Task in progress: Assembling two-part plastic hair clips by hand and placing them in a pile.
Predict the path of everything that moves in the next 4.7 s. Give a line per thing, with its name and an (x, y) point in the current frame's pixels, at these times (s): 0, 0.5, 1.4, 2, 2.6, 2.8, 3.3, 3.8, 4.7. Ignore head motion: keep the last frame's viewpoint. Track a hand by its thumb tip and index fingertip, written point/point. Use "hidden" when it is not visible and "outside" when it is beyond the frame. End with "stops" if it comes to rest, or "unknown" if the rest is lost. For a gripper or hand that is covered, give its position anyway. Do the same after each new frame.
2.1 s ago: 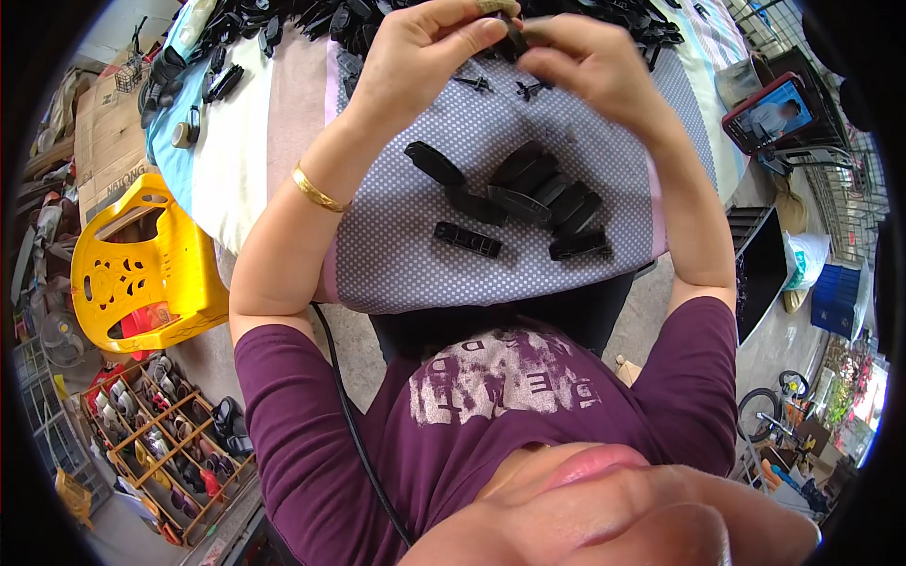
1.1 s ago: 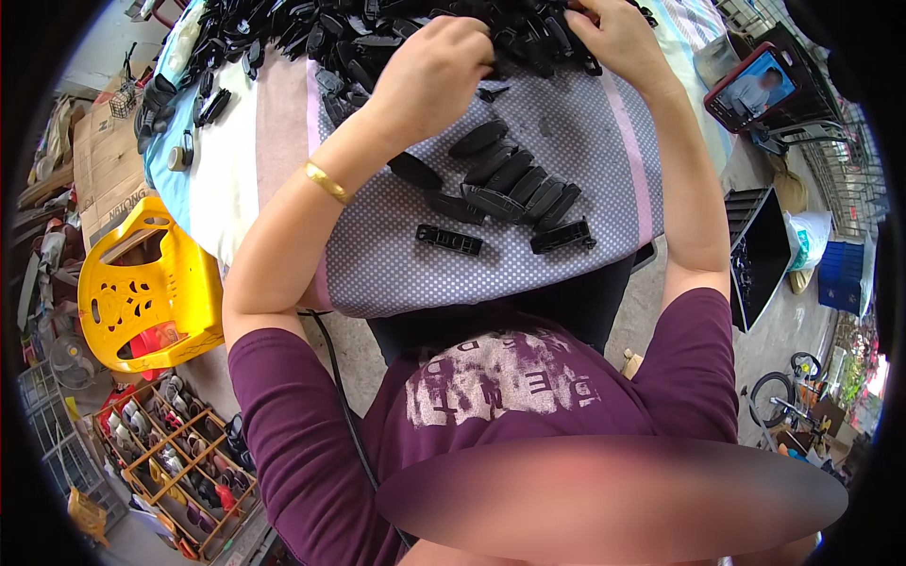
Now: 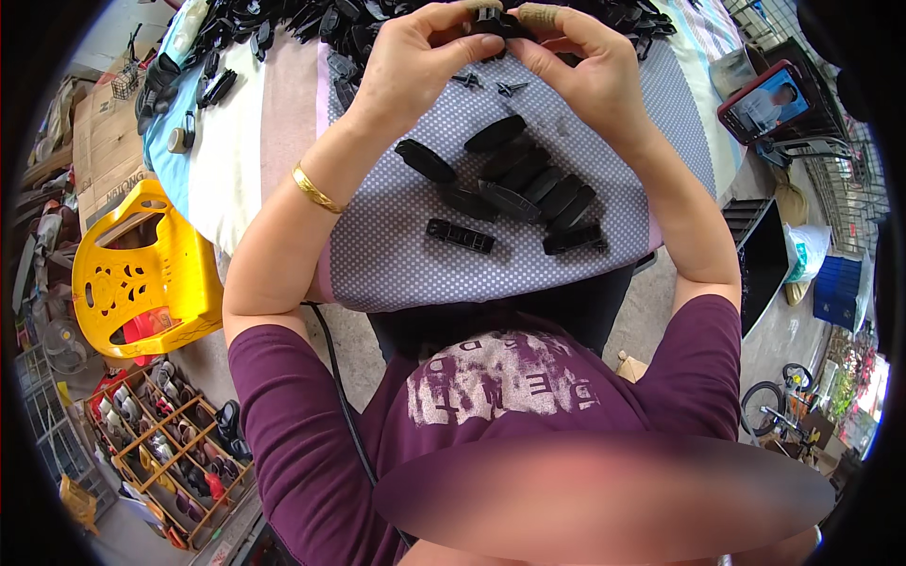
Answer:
black plastic hair clip: (494, 24) (500, 38) (554, 185) stops
black plastic hair clip: hidden hidden hidden (500, 22) (514, 17) (513, 20) (510, 34) (526, 160) (526, 160)
left hand: (478, 48)/(487, 8) (472, 38)/(484, 15) (546, 71)/(561, 60) (489, 20)/(503, 8) (487, 34)/(485, 3) (491, 32)/(490, 2) (490, 20)/(509, 7) (544, 103)/(552, 72) (491, 37)/(514, 1)
right hand: (508, 50)/(508, 22) (487, 69)/(484, 38) (585, 29)/(597, 25) outside (531, 17)/(516, 25) (527, 20)/(517, 27) (500, 55)/(495, 32) (606, 33)/(614, 27) (541, 27)/(532, 10)

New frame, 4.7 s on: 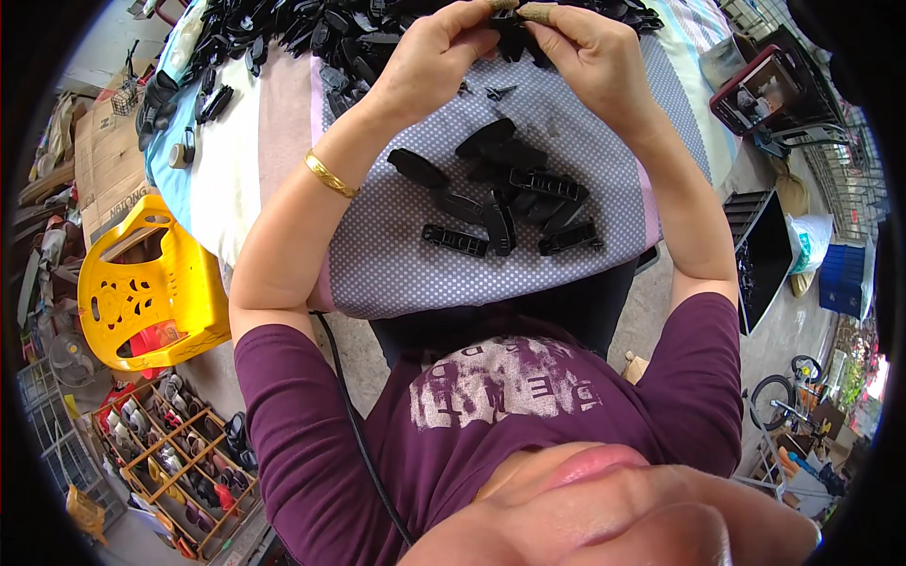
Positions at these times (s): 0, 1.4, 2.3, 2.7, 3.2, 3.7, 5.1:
black plastic hair clip: (510, 28) (499, 46) (552, 135) stops
black plastic hair clip: hidden hidden (531, 28) (507, 16) (510, 21) (507, 16) (504, 32)
left hand: (484, 42)/(505, 5) (490, 42)/(505, 13) (515, 42)/(512, 15) (485, 23)/(505, 7) (478, 22)/(485, 9) (477, 19)/outside (496, 42)/outside
right hand: (530, 30)/(522, 13) (509, 65)/(504, 44) (544, 24)/(564, 16) (505, 47)/(508, 19) (529, 19)/(523, 15) (524, 36)/(521, 5) (514, 56)/(512, 33)

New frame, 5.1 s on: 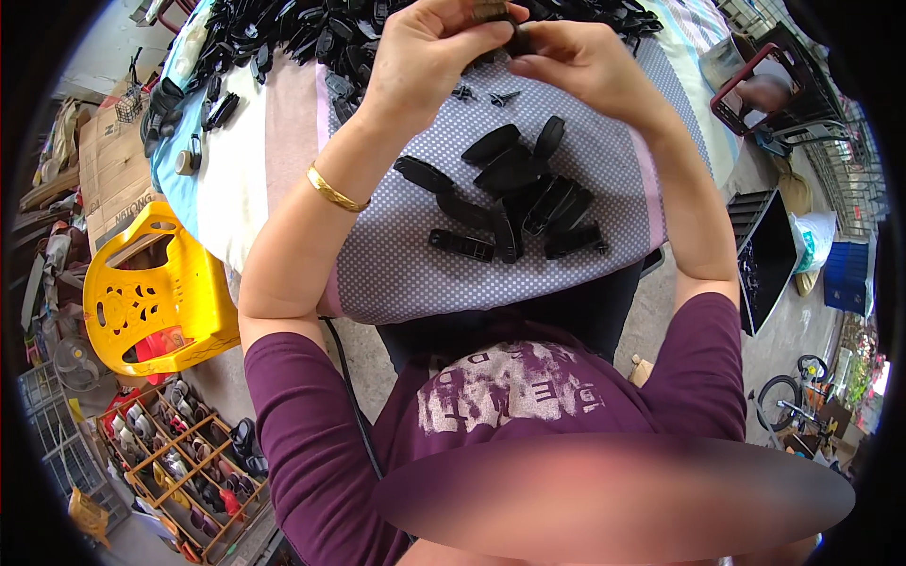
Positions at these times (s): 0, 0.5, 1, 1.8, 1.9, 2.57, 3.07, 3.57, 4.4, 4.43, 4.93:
black plastic hair clip: (510, 38) (528, 195) stops
black plastic hair clip: hidden (572, 69) (558, 45) (511, 25) (507, 27) (508, 36) (535, 101) (553, 158) stops
left hand: (502, 48)/(510, 1) (567, 82)/(569, 50) (553, 69)/(541, 16) (484, 39)/(498, 10) (484, 41)/(499, 12) (483, 35)/(498, 3) (555, 141)/(566, 86) (557, 69)/(548, 47) (477, 39)/(485, 20) (470, 38)/(479, 19) (484, 36)/(493, 8)
right hand: (519, 62)/(517, 38) (579, 58)/(577, 46) (576, 26)/(562, 23) (545, 39)/(528, 22) (544, 40)/(528, 24) (496, 71)/(495, 45) (621, 27)/(608, 16) (602, 47)/(611, 34) (528, 32)/(517, 32) (526, 33)/(515, 34) (512, 49)/(514, 38)

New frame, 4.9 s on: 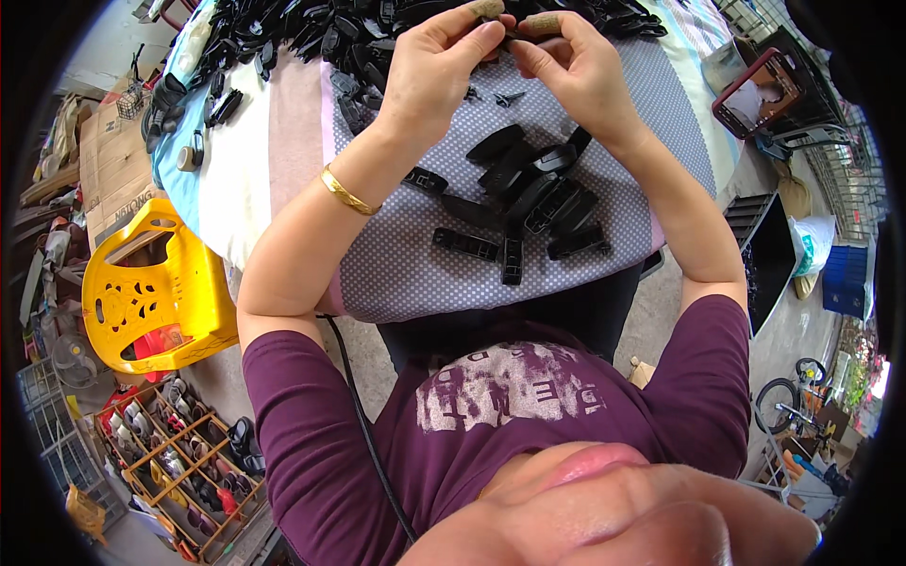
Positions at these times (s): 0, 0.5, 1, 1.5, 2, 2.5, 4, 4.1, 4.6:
black plastic hair clip: (507, 34) (508, 42) (497, 33) (532, 172) stops
black plastic hair clip: hidden hidden hidden hidden hidden (438, 16) (489, 146) stops
black plastic hair clip: hidden hidden hidden hidden hidden hidden (402, 68) (407, 68) (415, 50)
left hand: (480, 38)/(489, 10) (489, 49)/(503, 22) (506, 65)/(511, 22) (538, 187)/(554, 155) (448, 66)/(466, 51) (440, 41)/(422, 24) (403, 80)/(411, 56) (406, 78)/(416, 53) (418, 56)/(413, 35)
right hand: (508, 51)/(511, 40) (499, 66)/(489, 31) (499, 59)/(484, 34) (525, 19)/(537, 5) (499, 6)/outside (462, 32)/(451, 2) (546, 4)/outside outside outside

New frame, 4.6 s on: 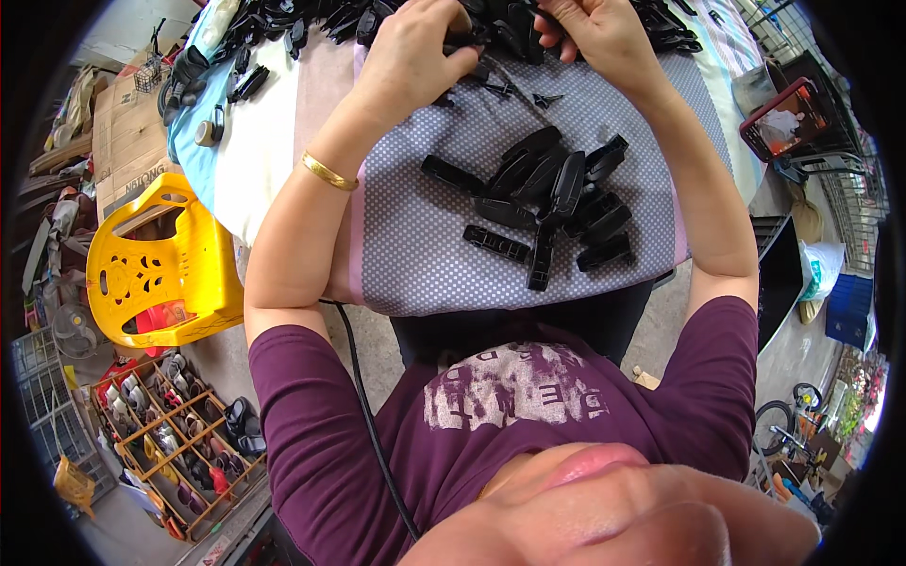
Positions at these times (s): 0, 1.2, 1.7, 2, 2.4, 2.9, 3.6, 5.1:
black plastic hair clip: (462, 40) (487, 18) (484, 86) (481, 132) stops
black plastic hair clip: hidden hidden hidden (431, 61) (447, 66) (447, 26) (485, 17) (584, 149)
left hand: (461, 47)/(458, 25) (453, 3)/outside (523, 116)/(527, 78) (417, 68)/(426, 44) (441, 71)/(442, 46) (438, 39)/(439, 25) (454, 27)/(458, 9) (524, 118)/(543, 102)
right hand: outside (480, 56)/(492, 38) (490, 78)/(463, 44) (489, 80)/(481, 61) (508, 47)/(501, 17) (494, 55)/(476, 21) (509, 39)/(500, 5) (470, 33)/(458, 2)

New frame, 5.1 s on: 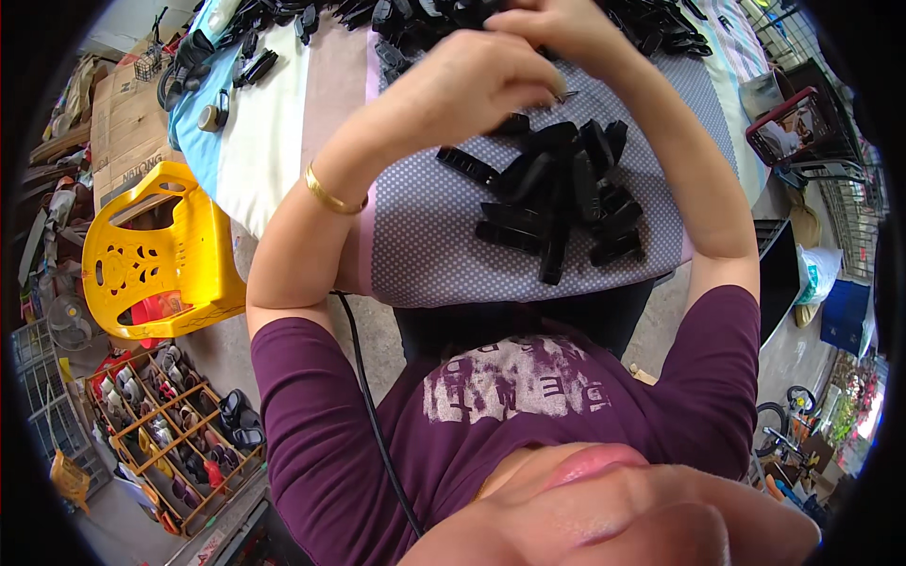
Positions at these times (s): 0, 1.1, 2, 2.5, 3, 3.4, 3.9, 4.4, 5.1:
black plastic hair clip: hidden (513, 9) (551, 77) (571, 120) stops
black plastic hair clip: hidden hidden hidden (416, 77) (491, 34) (502, 14) (512, 20) (509, 28) (529, 113)
left hand: (541, 111)/(560, 98) (481, 25)/(487, 2) (545, 88)/(562, 37) (385, 88)/(418, 64) (465, 11)/(489, 7) (498, 37)/outside (494, 38)/(489, 7) (477, 26)/(497, 4) (507, 71)/(513, 45)
right hand: (488, 26)/outside (518, 36)/(524, 13) (557, 34)/(549, 9) outside outside (532, 1)/(514, 7) (522, 17)/(508, 23) (504, 57)/(500, 38) (592, 7)/(603, 8)

